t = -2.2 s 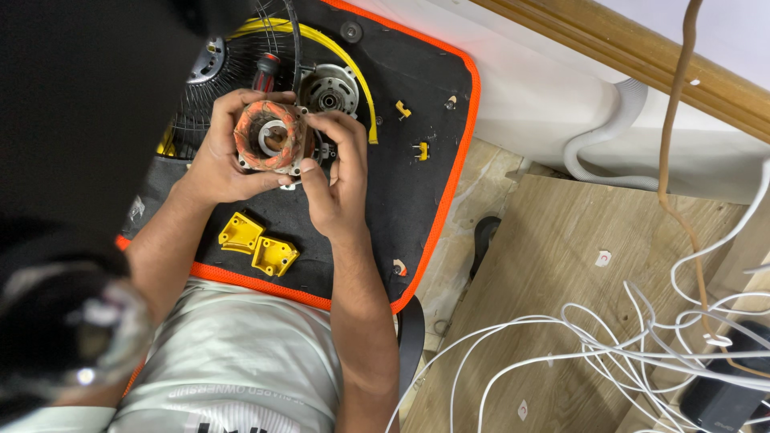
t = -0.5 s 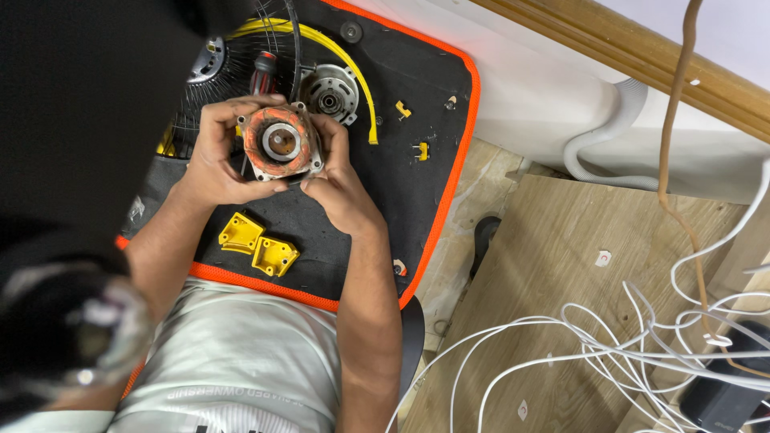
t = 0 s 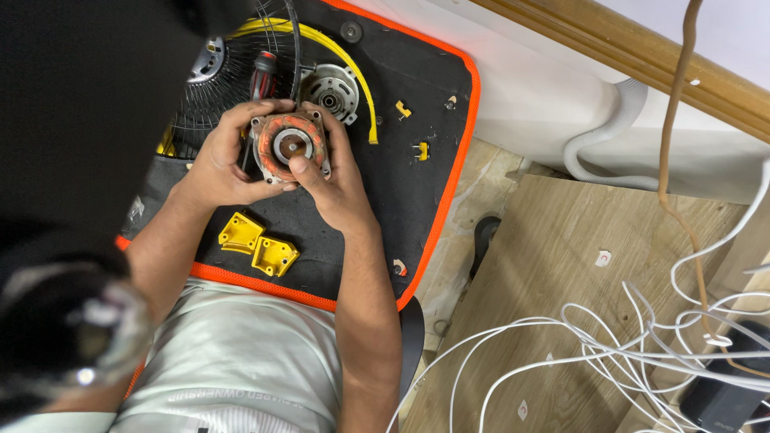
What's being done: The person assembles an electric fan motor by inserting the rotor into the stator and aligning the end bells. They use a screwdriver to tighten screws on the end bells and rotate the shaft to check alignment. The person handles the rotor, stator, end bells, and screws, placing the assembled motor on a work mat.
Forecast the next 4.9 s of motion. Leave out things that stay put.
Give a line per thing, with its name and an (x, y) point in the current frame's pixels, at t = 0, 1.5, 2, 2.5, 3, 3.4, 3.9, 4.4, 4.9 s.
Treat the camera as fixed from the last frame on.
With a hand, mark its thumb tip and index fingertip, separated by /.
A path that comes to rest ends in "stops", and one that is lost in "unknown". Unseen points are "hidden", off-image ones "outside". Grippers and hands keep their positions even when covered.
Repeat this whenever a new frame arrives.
fan motor assembly with orange windings: (290, 146) (283, 147) (282, 143) (287, 143) (289, 138) (283, 133) stops
left hand: (293, 188)/(268, 105) (292, 189)/(277, 100) (292, 185)/(273, 99) (278, 186)/(275, 103) (276, 182)/(272, 96) (235, 146)/(265, 87) (241, 132)/(263, 87) (265, 172)/(263, 89) (258, 168)/(260, 88)
right hand: (296, 162)/(309, 105) (263, 185)/(305, 112) (265, 184)/(310, 99) (268, 184)/(317, 96) (272, 184)/(326, 98) (273, 179)/(315, 96) (266, 185)/(308, 99) (267, 180)/(309, 95) (271, 179)/(314, 92)

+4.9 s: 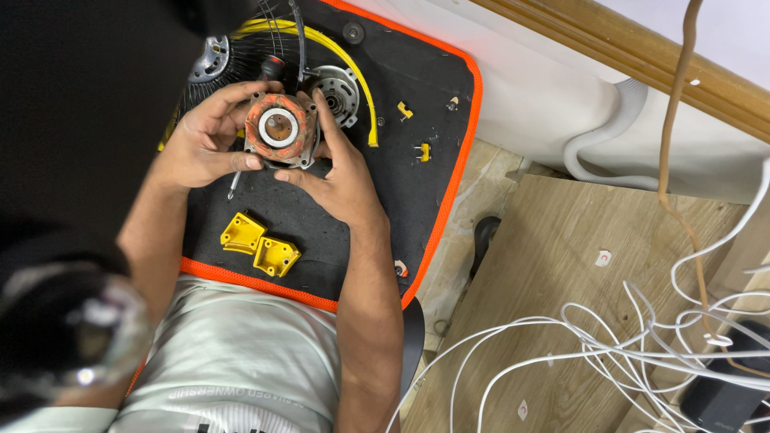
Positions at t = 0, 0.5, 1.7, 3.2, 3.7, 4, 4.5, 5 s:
fan motor assembly with orange windings: (282, 130) (281, 129) (284, 128) (320, 139) (333, 132) (343, 130) (341, 128) (334, 126)
red and black screwdriver: (253, 125) (253, 125) (253, 125) (253, 125) (256, 116) (264, 94) (233, 111) (251, 131)
yellow plastic knob: hidden hidden hidden (238, 127) (238, 127) (244, 138) (229, 137) (229, 143)
left hand: (261, 166)/(263, 85) (244, 147)/(262, 89) (272, 173)/(264, 86) (198, 85)/(213, 78) (272, 132)/(267, 91) (257, 116)/(257, 89) (222, 96)/(239, 93) (274, 150)/(251, 102)
right hand: (273, 177)/(317, 89) (276, 181)/(317, 94) (290, 161)/(318, 96) (336, 137)/(348, 105) (371, 142)/(363, 101) (382, 143)/(369, 103) (369, 139)/(368, 100) (355, 138)/(366, 99)

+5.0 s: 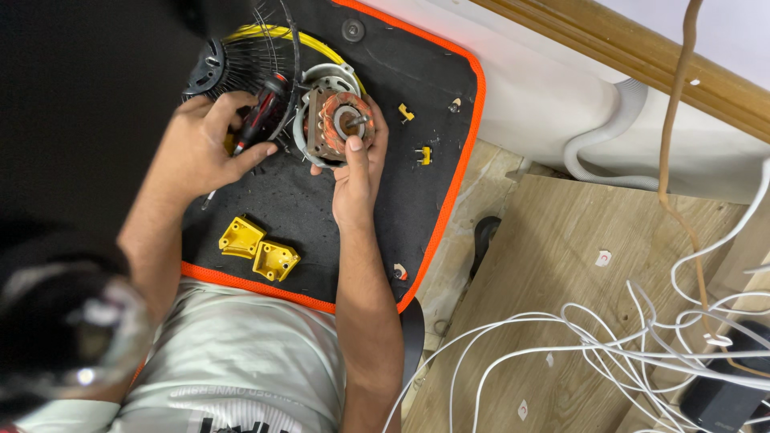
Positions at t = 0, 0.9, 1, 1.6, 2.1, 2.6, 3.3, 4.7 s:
fan motor assembly with orange windings: (333, 125) (344, 128) (346, 129) (309, 135) (278, 143) (278, 144) (276, 148) (301, 152)
red and black screwdriver: (250, 130) (268, 82) stops
yellow plastic knob: (229, 142) (276, 151) (282, 140) hidden hidden hidden hidden hidden
left hand: (273, 149)/(250, 102) (305, 166)/(292, 138) (298, 154)/(295, 129) (304, 189)/(285, 89) (291, 190)/(267, 90) (296, 185)/(268, 103) (288, 187)/(262, 107) (295, 198)/(282, 120)
right hand: (353, 138)/(365, 99) (368, 142)/(373, 102) (373, 141)/(376, 101) (312, 165)/(341, 100) (285, 175)/(312, 100) (293, 183)/(312, 103) (288, 182)/(306, 107) (317, 161)/(321, 116)

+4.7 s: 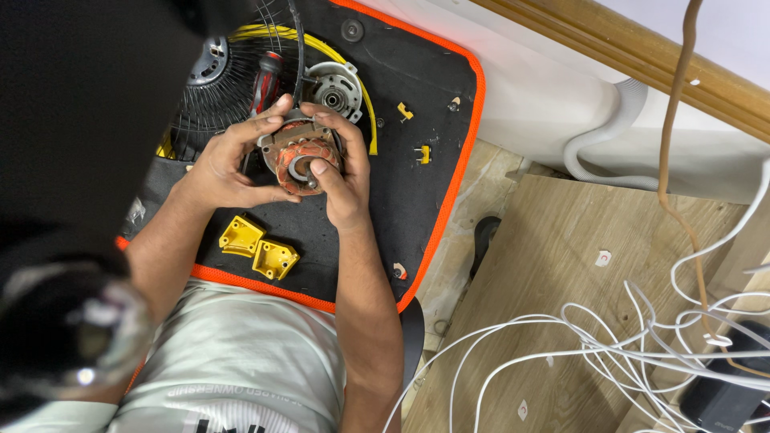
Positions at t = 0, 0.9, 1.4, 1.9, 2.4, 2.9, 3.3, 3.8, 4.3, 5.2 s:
fan motor assembly with orange windings: (300, 153) (296, 152) (293, 151) (281, 145) (289, 145) (290, 146) (273, 146) (275, 150) (283, 142) (281, 136)
left hand: (294, 199)/(280, 121) (297, 181)/(279, 117) (296, 205)/(278, 105) (278, 182)/(268, 105) (264, 171)/(271, 103) (263, 167)/(265, 103) (241, 153)/(250, 98) (244, 150)/(268, 111) (251, 134)/(280, 105) (254, 126)/(279, 100)
right hand: (316, 162)/(319, 117) (300, 166)/(316, 129) (299, 165)/(310, 135) (283, 172)/(290, 133) (291, 167)/(301, 127) (308, 161)/(314, 104) (279, 169)/(299, 115) (290, 158)/(302, 120) (298, 144)/(307, 114) (314, 136)/(318, 117)

